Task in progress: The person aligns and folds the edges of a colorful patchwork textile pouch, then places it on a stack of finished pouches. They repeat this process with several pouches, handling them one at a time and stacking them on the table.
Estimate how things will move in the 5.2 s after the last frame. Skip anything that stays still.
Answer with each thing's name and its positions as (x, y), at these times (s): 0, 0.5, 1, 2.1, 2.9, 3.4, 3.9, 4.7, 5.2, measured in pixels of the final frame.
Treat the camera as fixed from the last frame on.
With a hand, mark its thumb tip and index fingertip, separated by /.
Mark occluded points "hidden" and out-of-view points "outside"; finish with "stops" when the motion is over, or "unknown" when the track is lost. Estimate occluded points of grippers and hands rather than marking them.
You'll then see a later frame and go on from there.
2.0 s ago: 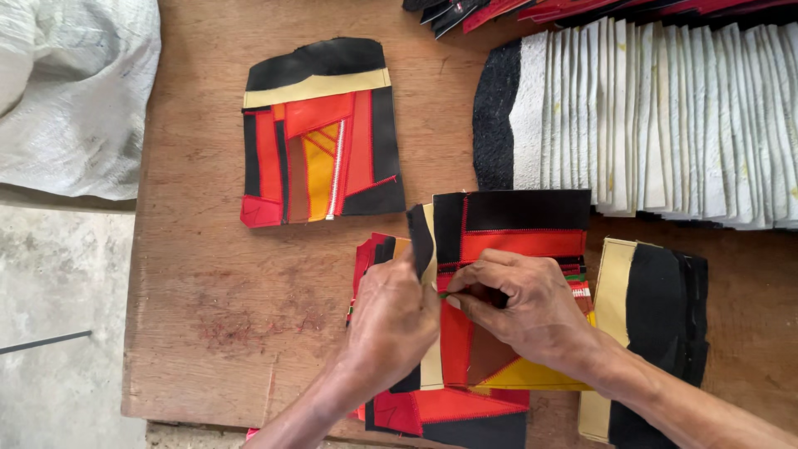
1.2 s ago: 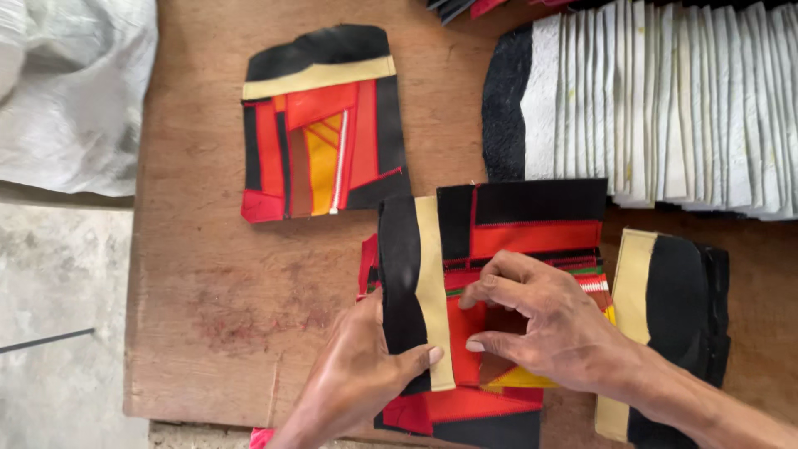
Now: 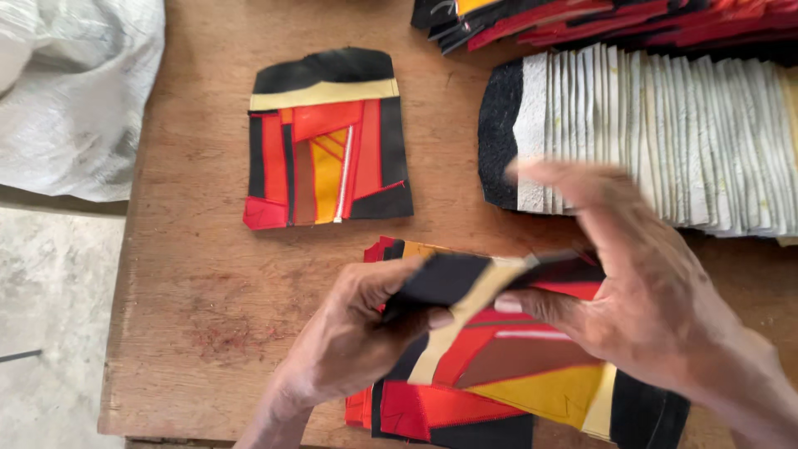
patchwork pouch panel with yellow corner and black-beige trim: (511, 334) (564, 270) (614, 261) (334, 149) (320, 144) (328, 143) stops
left hand: (450, 318)/(467, 283) (451, 323)/(452, 268) (478, 296)/(472, 244) (386, 229)/(377, 241) (336, 230)/(247, 163) (333, 226)/(263, 163) (352, 248)/(276, 167) (496, 316)/(498, 306) (386, 378)/(381, 372)
right hand: (507, 300)/(497, 235) (634, 202)/(627, 163) (723, 210)/(721, 179) (382, 87)/(387, 76) (401, 238)/(396, 130) (401, 229)/(407, 152) (493, 244)/(487, 196) (532, 319)/(514, 283) (490, 381)/(469, 321)

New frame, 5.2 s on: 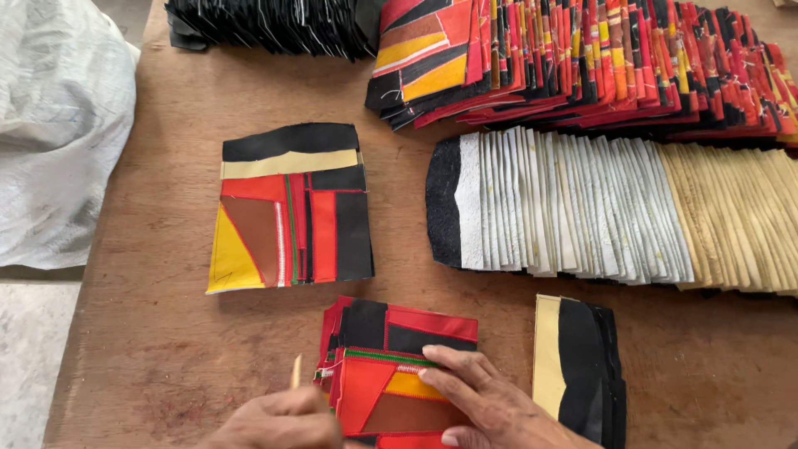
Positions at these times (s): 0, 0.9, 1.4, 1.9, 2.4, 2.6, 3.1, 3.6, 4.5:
patchwork pouch panel with central yellow triangle: (401, 384) (438, 416) (442, 421) (442, 428) (400, 421) (395, 417) (379, 420) (363, 414) (366, 415)
black and beige trim strip: (571, 368) (570, 403) (581, 392) (629, 396) (538, 402) (521, 405) (504, 393) (489, 374) (524, 357)
left hand: (346, 441)/(340, 435) (487, 375)/(492, 342) (501, 400)/(522, 371) (514, 397)/(518, 373) (451, 345)/(461, 329) (443, 335)/(458, 321) (433, 351)/(461, 316) (427, 345)/(459, 313) (434, 317)/(459, 308)
right hand: (446, 435)/(425, 376) (565, 351)/(577, 322) (611, 381)/(604, 367) (642, 353)/(629, 326) (510, 336)/(511, 312) (492, 337)/(487, 306) (488, 325)/(485, 298) (488, 312)/(482, 290) (519, 295)/(515, 275)

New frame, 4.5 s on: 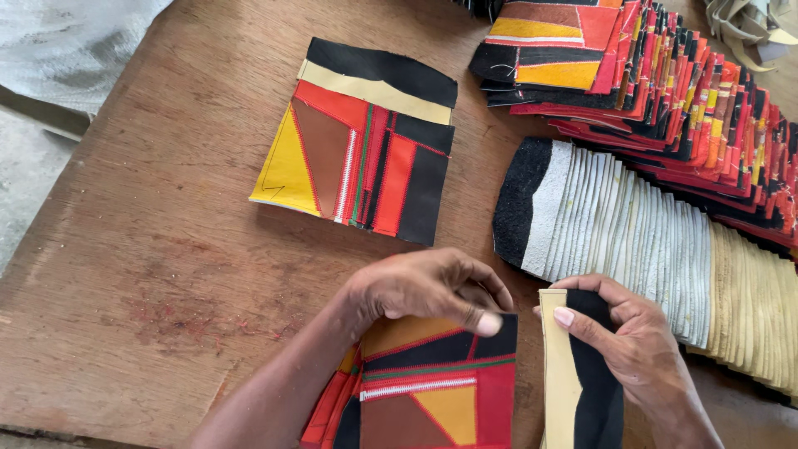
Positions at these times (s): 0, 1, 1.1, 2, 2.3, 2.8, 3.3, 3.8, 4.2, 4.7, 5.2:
black and beige trim strip: (577, 378) (570, 385) (567, 385) (560, 388) (560, 388) (554, 390) (553, 396) (538, 394) (541, 390) (539, 389) (538, 376)
left hand: (491, 311)/(506, 308) (484, 325)/(510, 310) (483, 324)/(510, 311) (482, 326)/(509, 312) (484, 326)/(509, 312) (498, 323)/(507, 314) (493, 348)/(502, 334) (493, 340)/(491, 330) (493, 339)/(493, 334) (496, 335)/(497, 331) (498, 320)/(497, 321)
right hand: (560, 314)/(555, 294) (542, 322)/(534, 300) (539, 322)/(530, 300) (530, 326)/(524, 303) (528, 325)/(523, 302) (524, 329)/(518, 303) (516, 332)/(512, 305) (510, 336)/(510, 319) (510, 337)/(508, 318) (510, 333)/(509, 317) (521, 363)/(505, 316)

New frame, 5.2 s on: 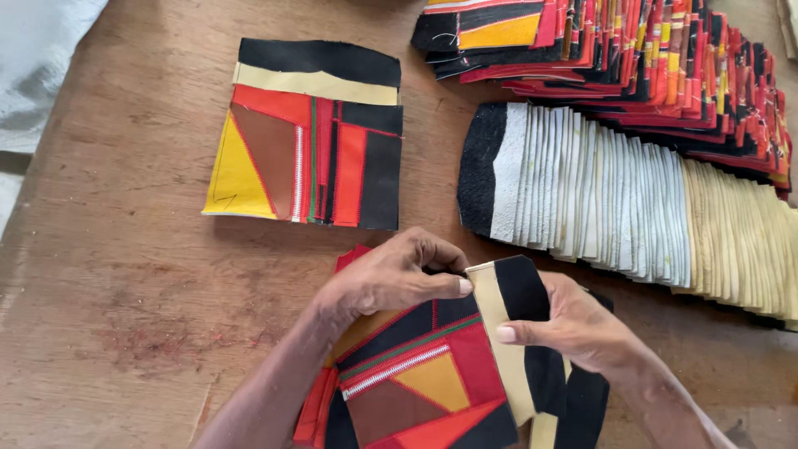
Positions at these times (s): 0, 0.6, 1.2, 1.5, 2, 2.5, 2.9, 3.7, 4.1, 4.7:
patchwork pouch panel with central yellow triangle: (419, 369) (429, 377) (432, 386) (429, 384) (430, 384) (430, 382) (427, 380) (523, 382) (522, 398) (524, 387)
black and beige trim strip: (519, 339) (523, 354) (525, 364) (527, 360) (520, 361) (521, 361) (517, 359) (478, 285) (426, 359) (425, 353)
left hand: (468, 291)/(470, 292) (467, 323)/(484, 287) (478, 359)/(499, 307) (472, 350)/(493, 298) (471, 350)/(485, 303) (473, 346)/(488, 302) (474, 334)/(488, 292) (411, 339)/(450, 265) (485, 337)/(492, 304) (476, 312)/(487, 294)
right hand: (499, 329)/(482, 286) (495, 322)/(490, 308) (497, 343)/(497, 329) (498, 339)/(496, 325) (497, 343)/(496, 321) (496, 341)/(493, 317) (489, 335)/(486, 307) (560, 325)/(541, 287) (510, 352)/(507, 332) (491, 337)/(504, 325)

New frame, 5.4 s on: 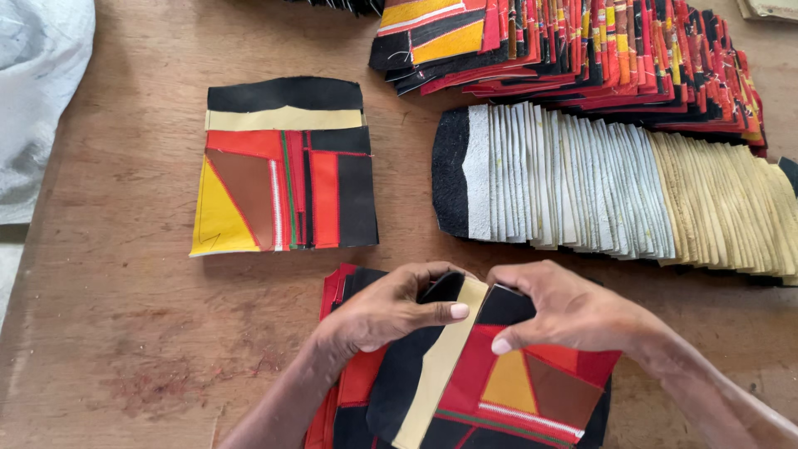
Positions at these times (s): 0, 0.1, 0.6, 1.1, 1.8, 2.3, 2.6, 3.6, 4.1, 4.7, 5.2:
patchwork pouch panel with central yellow triangle: (521, 380) (523, 369) (486, 364) (475, 366) (464, 338) (471, 357) (479, 371) (472, 386) stops
black and beige trim strip: (421, 357) (428, 344) (403, 317) (393, 318) (388, 331) (384, 352) (383, 356) (391, 356) stops
left hand: (469, 312)/(477, 291) (458, 326)/(476, 292) (419, 347)/(423, 301) (413, 355)/(408, 315) (399, 356)/(399, 310) (403, 371)/(401, 343) (400, 366)/(396, 332) (404, 360)/(383, 308) (406, 364)/(373, 282) (421, 389)/(404, 319) (422, 384)/(407, 320)
right hand: (493, 350)/(496, 313) (495, 334)/(499, 303) (461, 311)/(457, 287) (466, 326)/(450, 303) (411, 389)/(435, 302) (434, 350)/(457, 244) (445, 343)/(432, 293) (449, 354)/(444, 335) (443, 353)/(440, 335) (445, 348)/(447, 333) (441, 345)/(444, 328)

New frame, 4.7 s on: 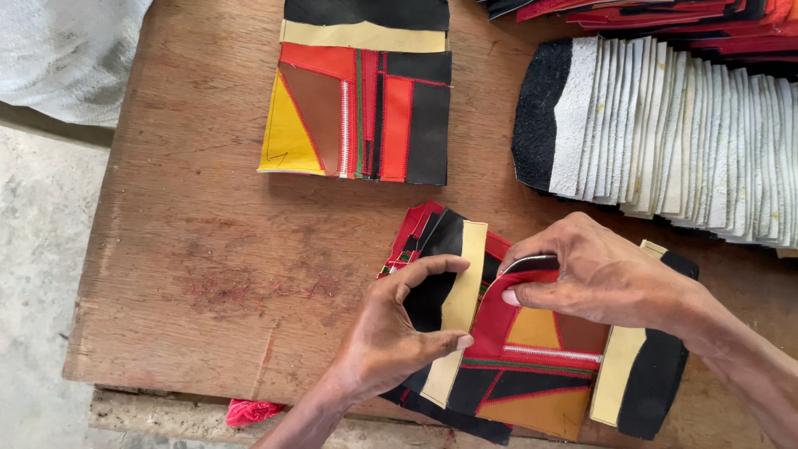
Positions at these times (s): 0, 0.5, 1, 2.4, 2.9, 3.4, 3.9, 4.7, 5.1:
patchwork pouch panel with central yellow triangle: (531, 349) (529, 347) (546, 342) (623, 365) (614, 361) (614, 363) (614, 364) (590, 338) (610, 362)
black and beige trim strip: (444, 307) (446, 305) (465, 288) (518, 275) (520, 284) (515, 271) (515, 272) (507, 266) (516, 276)
left hand: (473, 341)/(464, 268) (475, 336)/(466, 269) (482, 327)/(494, 278) (543, 322)/(562, 264) (538, 327)/(561, 270) (542, 309)/(556, 269) (541, 309)/(557, 272) (537, 297)/(553, 252) (552, 304)/(562, 265)
right hand: (503, 305)/(505, 291) (499, 302)/(503, 286) (529, 298)/(532, 274) (597, 302)/(583, 286) (590, 303)/(588, 281) (592, 302)/(578, 276) (592, 302)/(586, 284) (582, 303)/(591, 276) (591, 303)/(590, 285)

